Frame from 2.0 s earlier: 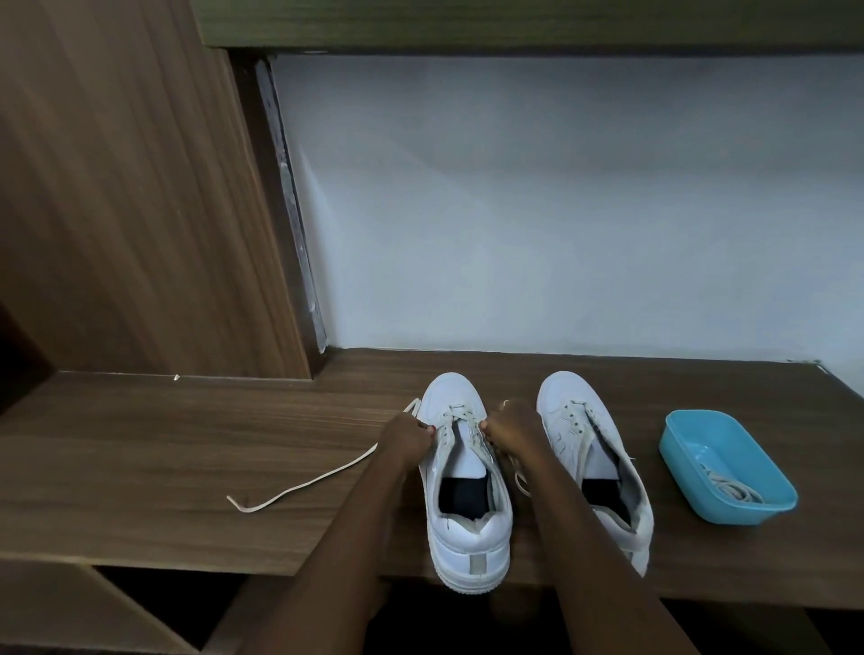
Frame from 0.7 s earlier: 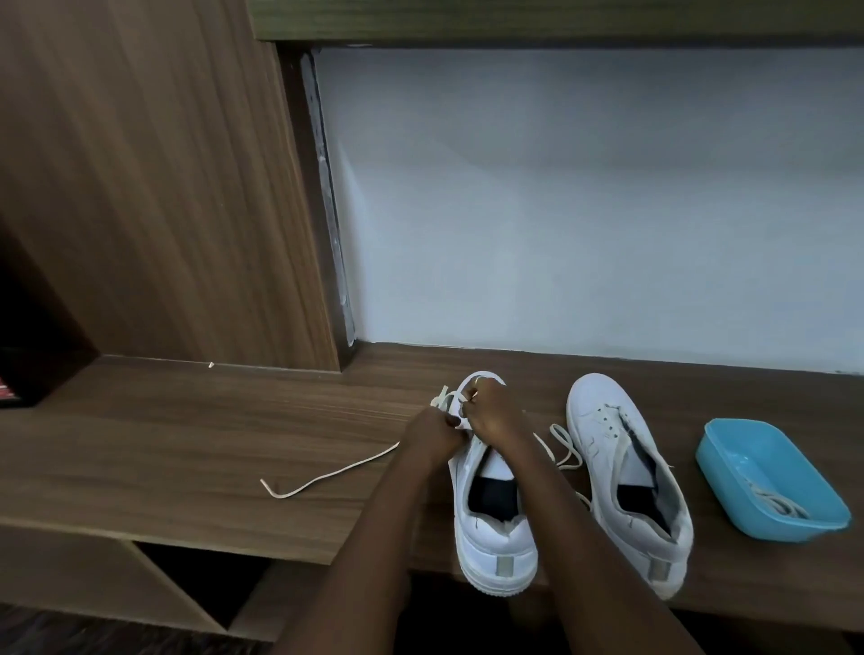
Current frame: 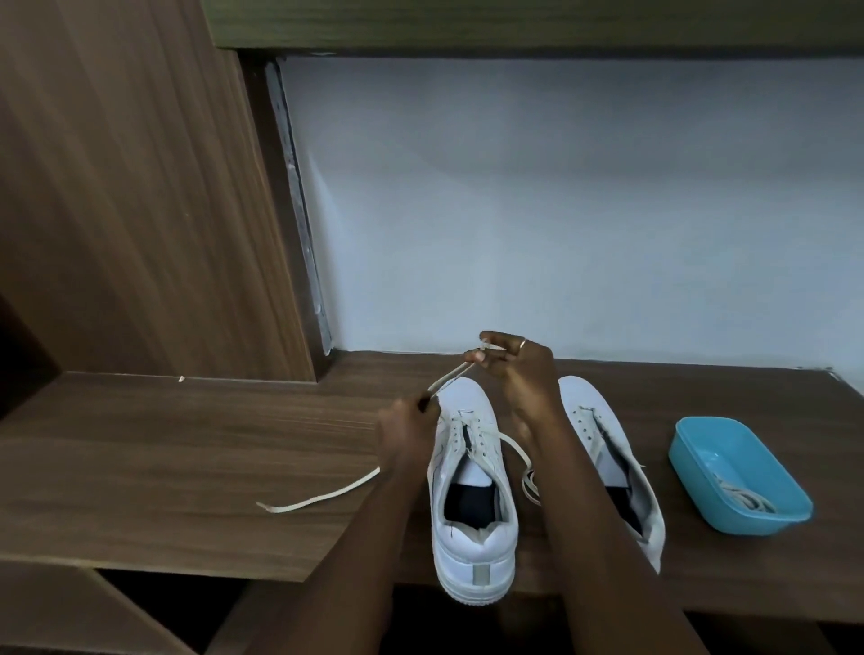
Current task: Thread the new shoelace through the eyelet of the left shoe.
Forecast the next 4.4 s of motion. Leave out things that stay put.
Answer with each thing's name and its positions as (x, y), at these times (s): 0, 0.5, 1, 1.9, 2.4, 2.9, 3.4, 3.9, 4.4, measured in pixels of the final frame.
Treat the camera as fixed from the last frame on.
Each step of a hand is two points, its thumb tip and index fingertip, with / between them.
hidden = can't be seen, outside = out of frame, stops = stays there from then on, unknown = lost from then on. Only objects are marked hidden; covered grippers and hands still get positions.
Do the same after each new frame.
white shoelace: (452, 375) (479, 376) (476, 370) (476, 378) (479, 401) (423, 399) (447, 382) (471, 403) (462, 427)
left hand: (432, 398)/(435, 406) (427, 431)/(443, 425) (442, 384)/(443, 392) (451, 400)/(455, 366) (467, 375)/(483, 368) (391, 368)/(391, 362) (393, 358)/(392, 318) (461, 384)/(468, 397) (449, 416)/(448, 430)
right hand: (471, 355)/(477, 337) (515, 330)/(550, 326) (497, 337)/(533, 328) (490, 347)/(524, 328) (457, 352)/(487, 331) (501, 334)/(509, 323) (473, 366)/(481, 357) (467, 388)/(472, 380) (467, 433)/(486, 423)

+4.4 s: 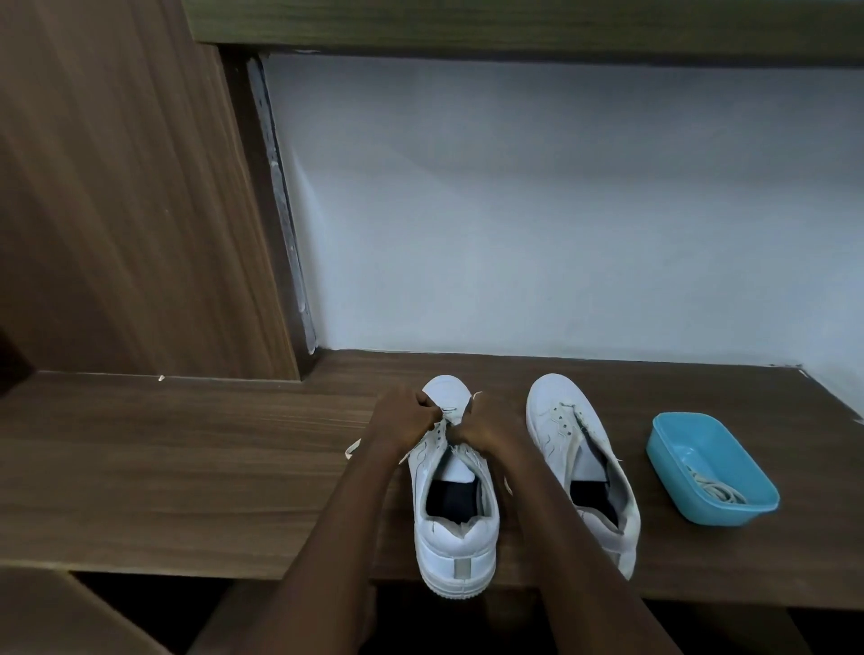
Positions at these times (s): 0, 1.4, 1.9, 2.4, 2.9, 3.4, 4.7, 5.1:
white shoelace: (445, 424) (470, 430) (484, 428) (497, 422) (474, 439) (496, 433) (498, 439) (491, 441)
left hand: (432, 413)/(431, 427) (452, 419)/(452, 428) (446, 424)/(451, 429) (440, 420)/(447, 424) (442, 420)/(449, 425) (442, 416)/(447, 420) (433, 407)/(443, 411) (441, 412)/(445, 416)
right hand: (450, 430)/(468, 420) (481, 425)/(480, 424) (510, 408)/(504, 415) (642, 399)/(649, 387) (484, 422)/(470, 430) (542, 421)/(543, 421) (518, 420)/(521, 422) (504, 414)/(504, 418)

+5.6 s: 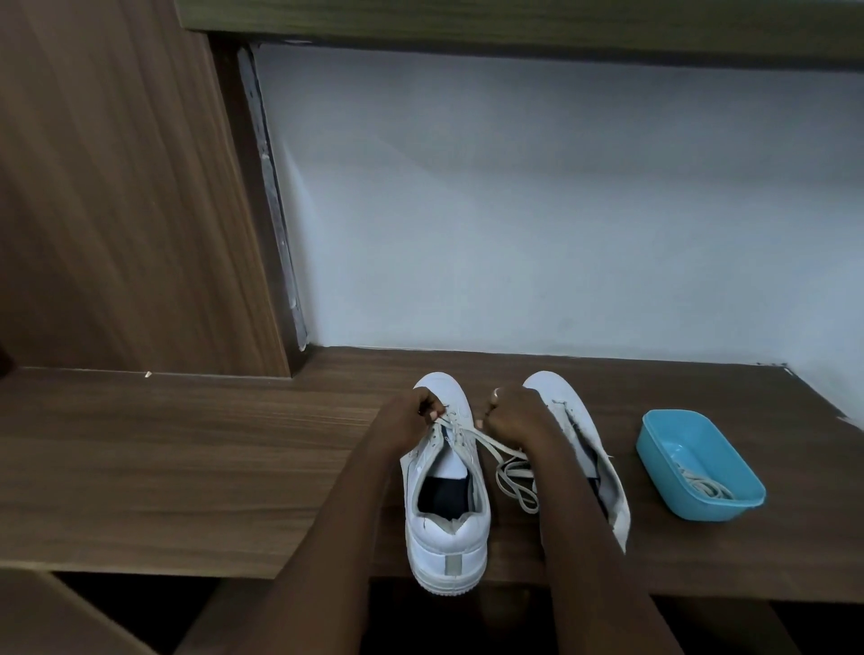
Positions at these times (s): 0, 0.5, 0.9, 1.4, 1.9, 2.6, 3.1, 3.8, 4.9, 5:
white shoelace: (487, 440) (490, 437) (490, 436) (489, 458) (486, 454) (494, 452) (501, 448) (507, 445) (520, 442) (516, 441)
left hand: (422, 412)/(437, 413) (418, 411)/(435, 412) (432, 419)/(436, 412) (451, 417)/(452, 409) (445, 420)/(453, 409) (469, 397)/(480, 380) (488, 404)/(499, 409) (512, 410)/(505, 417) (533, 449)/(512, 450) (542, 412)/(528, 416)
right hand: (485, 416)/(491, 421) (519, 407)/(525, 411) (527, 421)/(528, 422) (508, 468)/(505, 478) (472, 410)/(478, 412) (485, 346)/(501, 344) (512, 336)/(525, 332) (496, 354)/(515, 352) (511, 330)/(526, 325) (500, 348)/(516, 344)

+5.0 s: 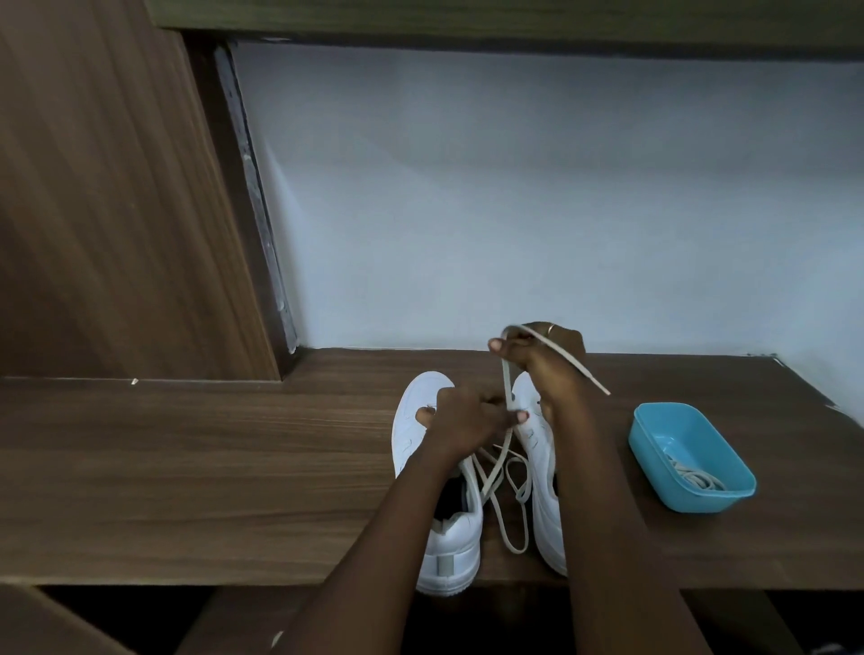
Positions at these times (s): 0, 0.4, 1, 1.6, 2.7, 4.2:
white shoelace: (506, 439) (503, 434) (504, 457) (483, 463) (425, 429) (445, 430)
left hand: (532, 409)/(519, 413) (507, 424)/(493, 433) (441, 472)/(424, 418) (415, 433)/(411, 436) (415, 417)/(411, 424) (391, 392)/(390, 399)
right hand: (488, 345)/(504, 341) (495, 343)/(496, 333) (520, 316)/(515, 314) (439, 386)/(442, 398) (434, 422)/(428, 428) (485, 407)/(484, 410)

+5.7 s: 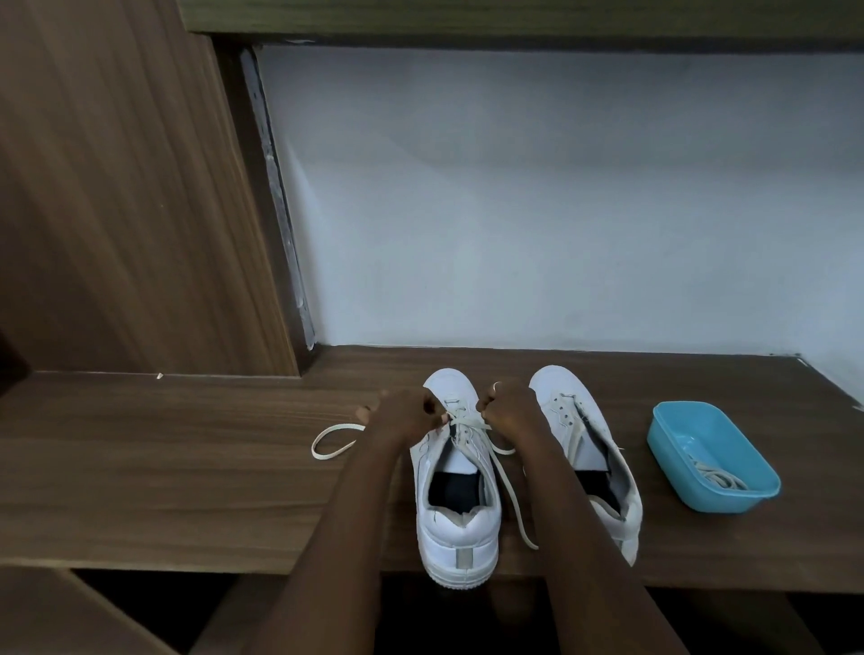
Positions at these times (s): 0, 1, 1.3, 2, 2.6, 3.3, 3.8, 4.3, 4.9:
white shoelace: (462, 427) (455, 421) (458, 422) (454, 420) (452, 422) (454, 421) (455, 420) (453, 415) (448, 413)
left hand: (450, 414)/(438, 427) (340, 393)/(339, 385) (443, 412)/(449, 420) (417, 403)/(421, 400) (398, 406)/(407, 414) (424, 415)/(420, 434) unknown
right hand: (498, 404)/(488, 409) (502, 405)/(500, 408) (486, 395)/(498, 407) (473, 415)/(461, 416) (485, 411)/(462, 414) (480, 418)/(468, 422) (474, 421)/(477, 433) (484, 404)/(486, 411) (473, 405)/(479, 425)

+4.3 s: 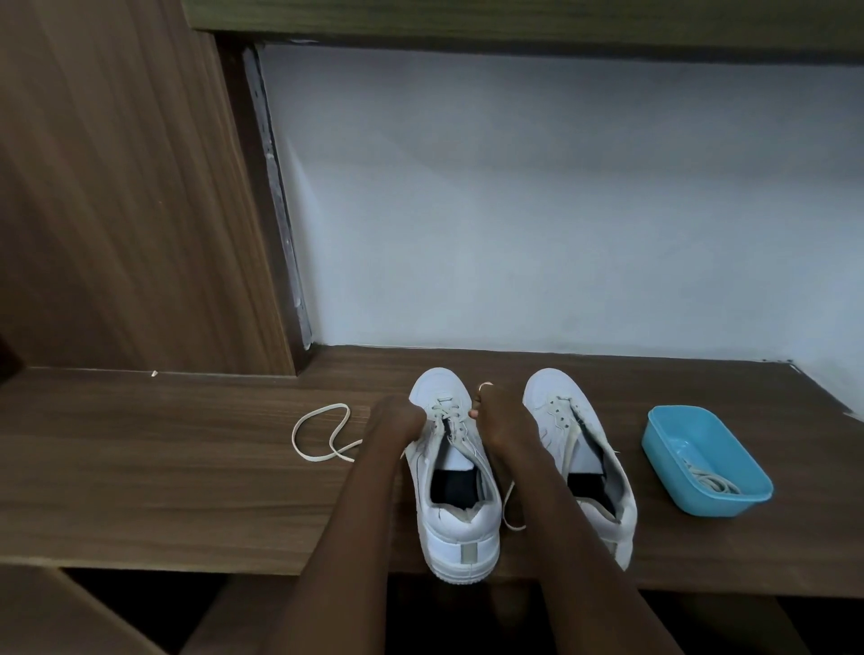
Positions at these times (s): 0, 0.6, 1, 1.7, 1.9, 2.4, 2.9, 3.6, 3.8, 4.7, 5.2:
white shoelace: (450, 416) (445, 415) (446, 416) (448, 414) (465, 408) (500, 386) (503, 392) (517, 385) (519, 393) (523, 419) (504, 437)
left hand: (411, 413)/(410, 422) (418, 409)/(413, 411) (412, 405)/(409, 409) (424, 390)/(431, 394) (467, 381)/(472, 380) (504, 418)/(504, 420) (518, 421)/(501, 423) (525, 409)/(515, 426) (532, 452)/(517, 455) (532, 381)/(511, 407) (424, 406)/(436, 390)

